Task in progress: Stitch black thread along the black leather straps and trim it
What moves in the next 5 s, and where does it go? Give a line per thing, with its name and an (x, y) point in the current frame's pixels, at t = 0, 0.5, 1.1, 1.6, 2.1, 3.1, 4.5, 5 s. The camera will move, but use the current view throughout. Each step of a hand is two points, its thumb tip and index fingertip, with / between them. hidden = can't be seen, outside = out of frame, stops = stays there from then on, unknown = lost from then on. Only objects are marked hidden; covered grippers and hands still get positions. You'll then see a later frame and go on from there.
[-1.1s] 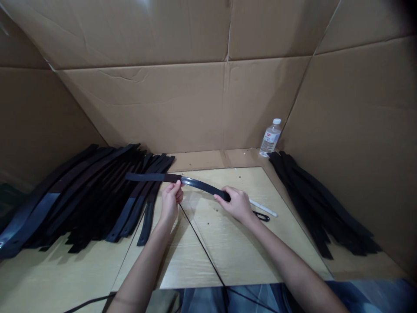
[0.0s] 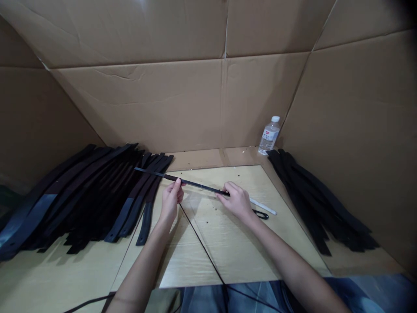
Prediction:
curved black strap: (181, 181) (182, 179) (182, 178) (181, 178) (178, 179) (173, 175) (175, 176) (183, 180)
left hand: (181, 180)/(184, 187) (182, 181)/(178, 193) (180, 182)/(178, 192) (182, 182)/(182, 190) (186, 183)/(182, 194) (175, 180)/(174, 190) (180, 181)/(179, 189) (179, 179)/(186, 186)
right hand: (219, 194)/(225, 194) (216, 194)/(220, 191) (216, 194)/(220, 190) (216, 194)/(221, 189) (219, 195)/(224, 196) (210, 197)/(213, 193) (214, 196)/(216, 193) (216, 195)/(221, 191)

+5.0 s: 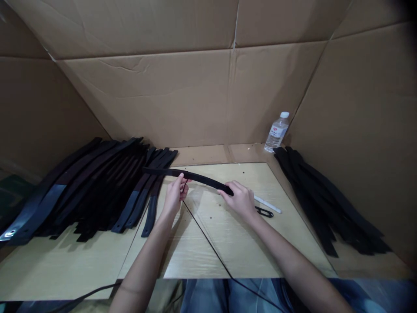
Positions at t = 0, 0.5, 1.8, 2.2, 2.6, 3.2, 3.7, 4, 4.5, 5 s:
left hand: (184, 174)/(190, 182) (187, 176)/(192, 182) (192, 178)/(191, 189) (191, 178)/(195, 181) (188, 177)/(195, 180) (188, 176)/(192, 184) (190, 178)/(195, 185) (192, 177)/(196, 186) (193, 179)/(190, 194) (189, 177)/(190, 191)

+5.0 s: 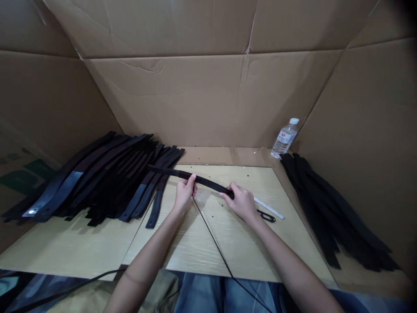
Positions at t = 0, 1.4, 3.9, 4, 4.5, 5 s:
curved black strap: (192, 177) (203, 182) (201, 182) (201, 182) (199, 180) (195, 176)
black thread: (216, 241) (218, 241) (217, 237) (209, 244) (190, 241) (187, 242)
right hand: (223, 193)/(230, 192) (212, 209)/(215, 207) outside/(204, 284) (220, 261)/(205, 245) (224, 189)/(230, 196) (221, 200)/(223, 201)

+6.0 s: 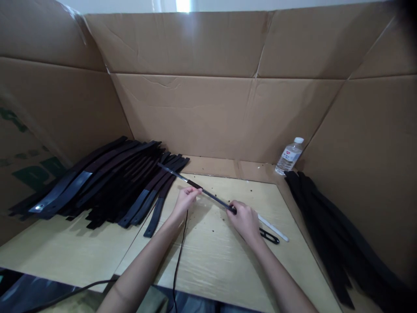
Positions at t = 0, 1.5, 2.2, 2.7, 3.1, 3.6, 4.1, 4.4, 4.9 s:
right hand: (230, 209)/(230, 209) (226, 205)/(226, 205) (228, 206)/(233, 209) (227, 203)/(228, 202) (227, 203)/(231, 200) (228, 206)/(231, 206) (226, 205)/(231, 209) stops

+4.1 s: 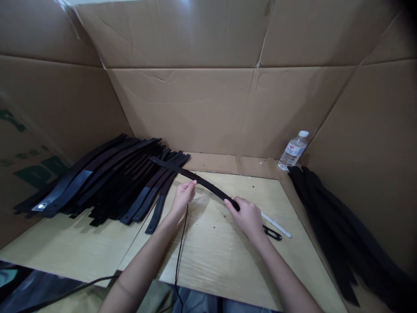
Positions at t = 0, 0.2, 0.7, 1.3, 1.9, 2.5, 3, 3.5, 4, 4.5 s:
left hand: (196, 182)/(190, 193) (196, 181)/(198, 187) unknown
right hand: (227, 201)/(232, 206) (227, 201)/(234, 206) (229, 202)/(235, 205) (229, 200)/(232, 196) (228, 201)/(233, 197) (228, 202)/(230, 202) (226, 202)/(231, 204) (226, 203)/(229, 204) (228, 204)/(234, 206) (231, 205)/(234, 206)

